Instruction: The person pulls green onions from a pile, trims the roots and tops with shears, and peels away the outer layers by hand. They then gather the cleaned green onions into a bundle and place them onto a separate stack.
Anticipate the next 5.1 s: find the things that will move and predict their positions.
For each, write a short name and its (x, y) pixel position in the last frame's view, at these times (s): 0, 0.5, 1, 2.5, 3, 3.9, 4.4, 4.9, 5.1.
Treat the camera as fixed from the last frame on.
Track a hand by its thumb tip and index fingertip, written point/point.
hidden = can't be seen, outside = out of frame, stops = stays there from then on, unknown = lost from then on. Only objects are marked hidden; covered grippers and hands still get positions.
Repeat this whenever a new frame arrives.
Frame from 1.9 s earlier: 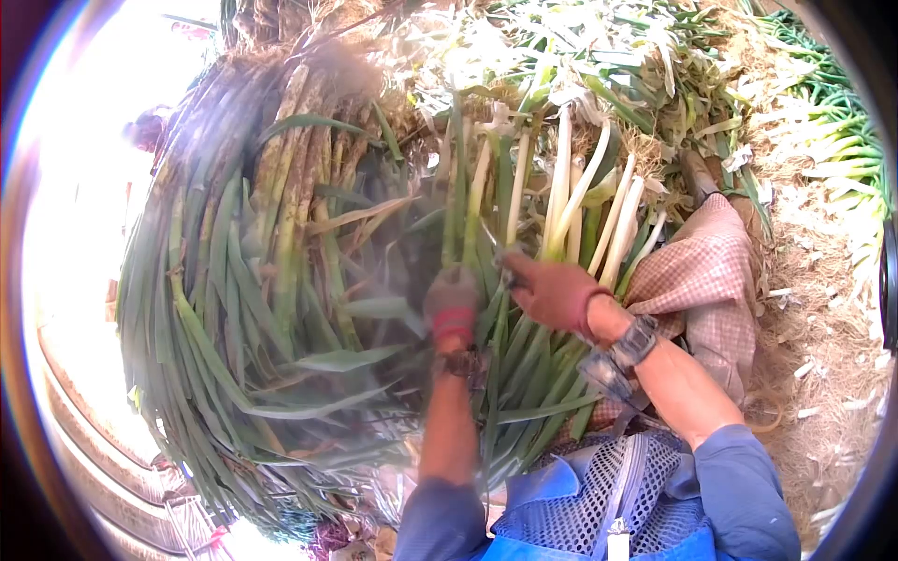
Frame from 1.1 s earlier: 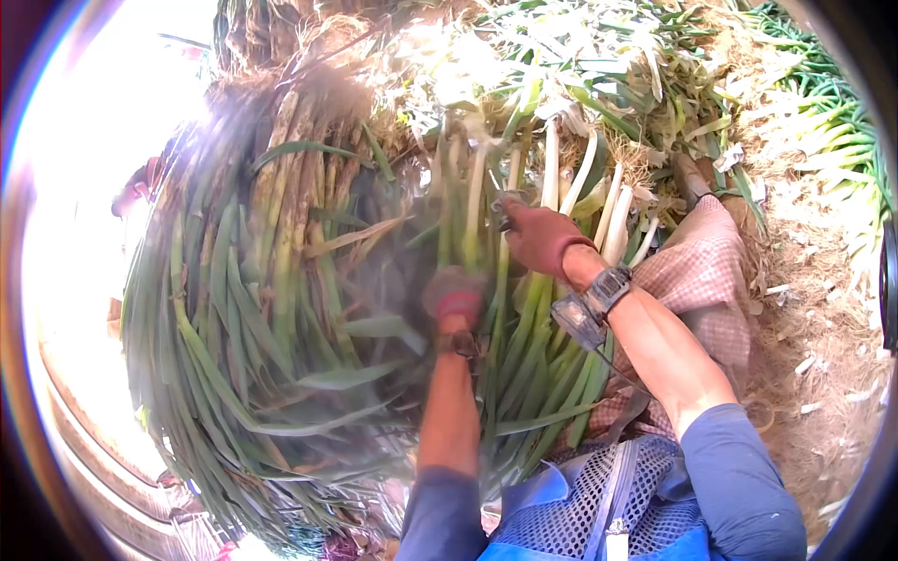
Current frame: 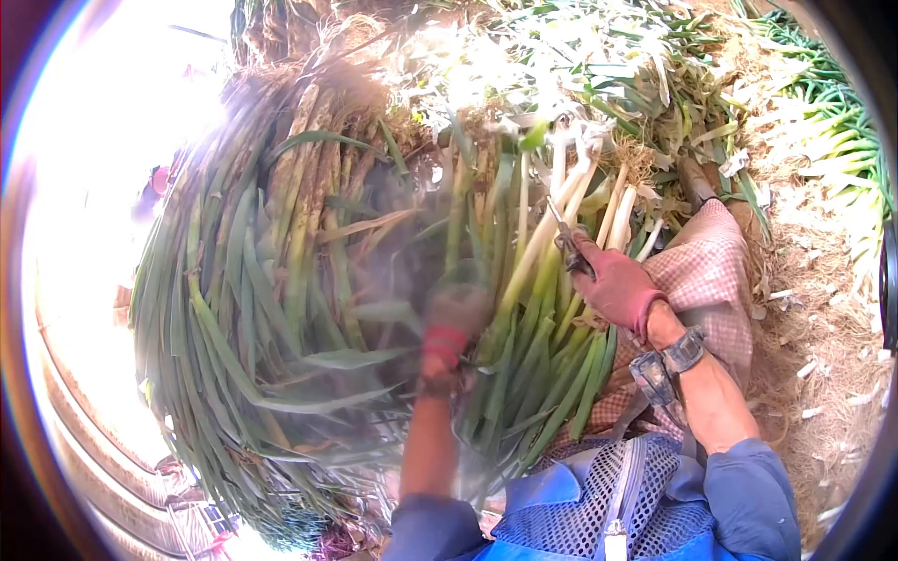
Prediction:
metal trimming shears: (567, 240) (507, 302) (496, 218) (564, 236) (538, 256) (501, 215) (511, 173) (498, 256) (484, 269)
single green onion: (453, 252) (472, 256) (480, 269) (541, 251) (540, 227) (506, 197) stops
left hand: (484, 289)/(475, 286) (484, 289)/(475, 282) (495, 306)/(483, 288) (554, 290)/(532, 274) (526, 263)/(523, 258) (508, 250)/(510, 248) (489, 236)/(480, 226) (507, 259)/(506, 258) (481, 260)/(487, 258)
right hand: (577, 274)/(575, 238) (529, 329)/(518, 294) (511, 241)/(508, 219) (580, 269)/(579, 227) (566, 290)/(558, 247) (520, 233)/(515, 206) (525, 191)/(523, 169) (522, 281)/(512, 250) (508, 288)/(500, 261)

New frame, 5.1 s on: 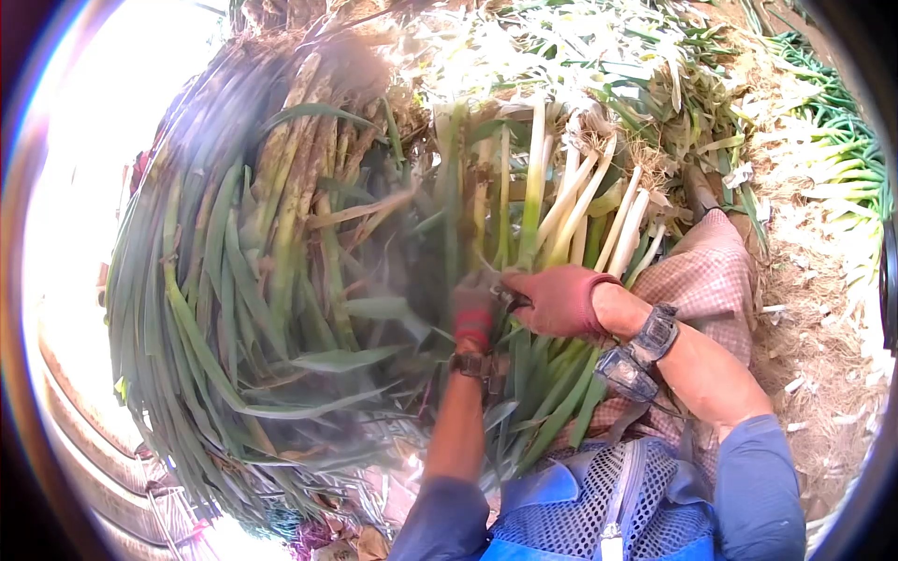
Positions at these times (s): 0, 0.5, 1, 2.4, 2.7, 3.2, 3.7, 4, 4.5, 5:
metal trimming shears: (500, 283) (500, 213) (506, 182) (516, 283) (500, 270) (505, 214) (487, 256) (473, 256) (467, 183) (472, 248)
single green onion: (477, 245) (477, 236) (480, 233) (485, 268) (480, 268) (483, 267) (499, 268) (491, 242) stops
single green onion: hidden hidden hidden (454, 248) (454, 248) (454, 248) (454, 248) (455, 244) (457, 221) (454, 236)
left hand: (488, 266)/(494, 263) (476, 261)/(463, 257) (490, 265)/(474, 260) (487, 286)/(476, 274) (484, 280)/(476, 268) (488, 288)/(481, 276) (500, 295)/(496, 279) (477, 278)/(474, 272) (464, 241)/(457, 232) (464, 254)/(457, 244)
right hand: (524, 306)/(515, 275) (518, 236)/(515, 218) (522, 201)/(514, 172) (533, 322)/(527, 290) (511, 294)/(515, 266) (519, 234)/(520, 206) (505, 267)/(500, 237) (494, 280)/(487, 252) (481, 200)/(482, 177) (496, 277)/(489, 251)

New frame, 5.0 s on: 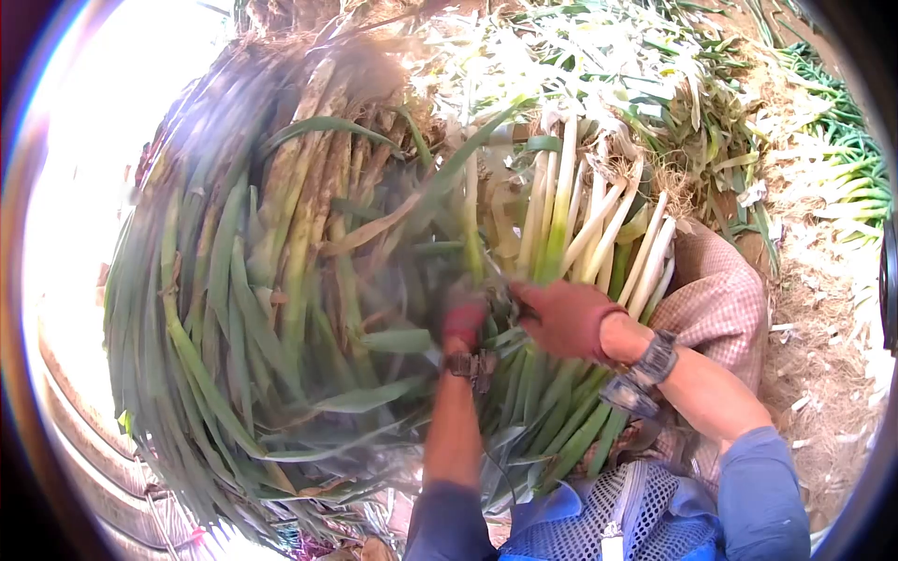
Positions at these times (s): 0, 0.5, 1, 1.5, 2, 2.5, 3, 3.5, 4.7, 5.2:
metal trimming shears: (505, 286) (521, 334) (525, 279) (558, 291) (562, 433) (556, 427) (553, 338) (561, 397) hidden hidden
single green onion: (474, 259) (484, 292) (507, 317) (519, 330) (510, 326) (511, 335) (517, 344) (503, 337) hidden hidden
bundle of trimmed green onions: (556, 264) (556, 264) (556, 264) (556, 264) (556, 264) (556, 264) (556, 264) (556, 264) (562, 290) (566, 264)
left hand: (487, 281)/(479, 271) (500, 322)/(495, 315) (521, 360)/(515, 347) (532, 378)/(525, 360) (523, 377)/(513, 359) (530, 391)/(515, 371) (534, 394)/(521, 376) (518, 398)/(507, 377) (542, 277)/(551, 267) (560, 238)/(542, 227)
right hand: (531, 318)/(522, 288) (551, 371)/(545, 338) (539, 307)/(536, 268) (565, 319)/(566, 279) (584, 465)/(575, 420) (572, 457)/(568, 411) (560, 363)/(561, 321) (572, 432)/(569, 385) (720, 472)/(734, 457) (721, 464)/(733, 449)

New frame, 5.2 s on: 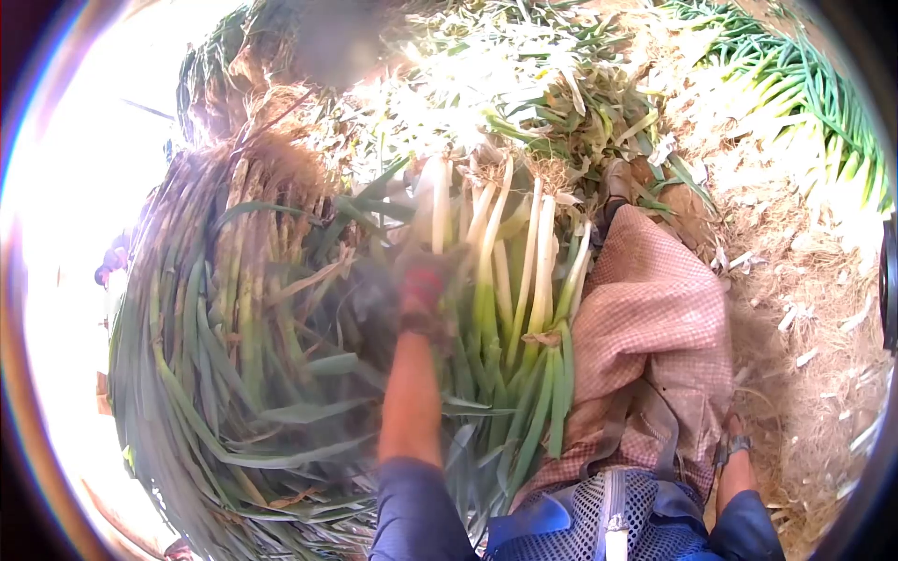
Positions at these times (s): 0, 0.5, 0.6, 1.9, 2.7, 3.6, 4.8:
bundle of trimmed green onions: (452, 264) (456, 275) (455, 276) (461, 293) (472, 483) (509, 518) outside
left hand: (456, 248)/(441, 244) (488, 270)/(453, 252) (478, 272)/(454, 258) (496, 282)/(457, 261) (500, 433)/(462, 388) (545, 438)/(484, 383) (379, 519)/(363, 469)
right hand: (718, 413)/(727, 394) (718, 406)/(726, 388) (718, 406)/(725, 389) (723, 398)/(728, 387) (500, 376)/(480, 345) (511, 372)/(490, 351) (421, 550)/(350, 244)

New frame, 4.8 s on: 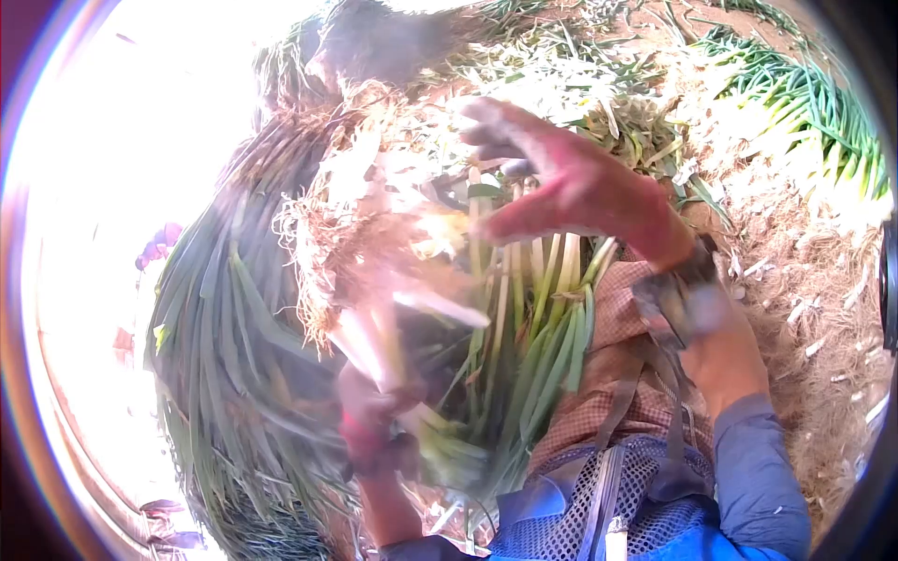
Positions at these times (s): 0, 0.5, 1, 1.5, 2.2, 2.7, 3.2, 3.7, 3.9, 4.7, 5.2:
bundle of trimmed green onions: (386, 365) (418, 354) (437, 354) (474, 343) (490, 337) (517, 329) (526, 321) (545, 331) (553, 338) (572, 347) (559, 345)
peeled outer onion leaves: hidden (501, 316) (619, 167) (579, 218) (546, 279) (681, 132) (757, 293) (730, 234) (586, 55) hidden hidden
left hand: (406, 389)/(402, 349) (452, 398)/(442, 362) (469, 382)/(447, 363) (502, 374)/(471, 343) (513, 370)/(481, 342) (529, 367)/(501, 337) (543, 354)/(516, 320) (564, 364)/(537, 327) (576, 359)/(546, 328) (598, 364)/(567, 324) (588, 364)/(564, 319)
right hand: (479, 231)/(470, 106) (451, 306)/(415, 293) (592, 110)/(588, 120) (554, 185)/(555, 187) (544, 260)/(540, 245) (701, 64)/(700, 63) (791, 328)/(795, 328) (733, 187)/(734, 181) outside (682, 146)/(672, 141) (649, 155)/(632, 165)

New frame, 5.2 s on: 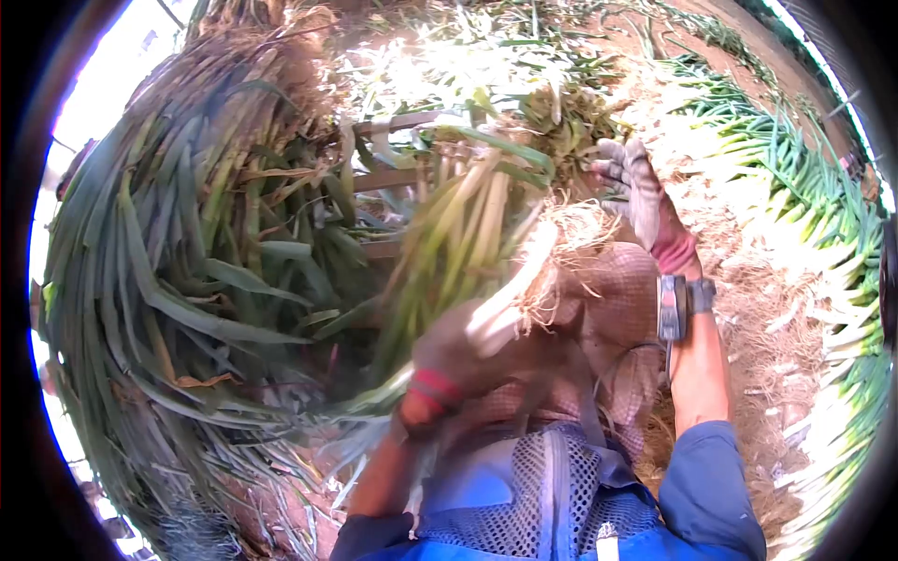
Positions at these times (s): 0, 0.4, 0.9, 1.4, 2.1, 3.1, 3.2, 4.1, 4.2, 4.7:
bundle of trimmed green onions: (487, 330) (471, 315) (470, 364) (550, 284) (859, 365) hidden hidden hidden hidden hidden
small bunch of green onions: (449, 245) (449, 245) (449, 245) (449, 245) (449, 245) (449, 245) (449, 245) (506, 253) (510, 248) (490, 245)
left hand: (519, 354)/(495, 301) (494, 346)/(476, 303) (490, 373)/(487, 340) (601, 419)/(583, 371) (613, 383)/(601, 356) (467, 258)/(458, 246) (482, 255)/(466, 245) (529, 234)/(515, 238) (528, 240)/(515, 237) (514, 245)/(501, 236)
right hand: (626, 144)/(597, 150) (547, 239)/(547, 164) (499, 324)/(493, 312) (621, 136)/(631, 148) (850, 353)/(843, 351) (734, 223)/(731, 222) (666, 197)/(665, 199) (573, 214)/(571, 221) (577, 212)/(574, 219) (531, 219)/(524, 216)

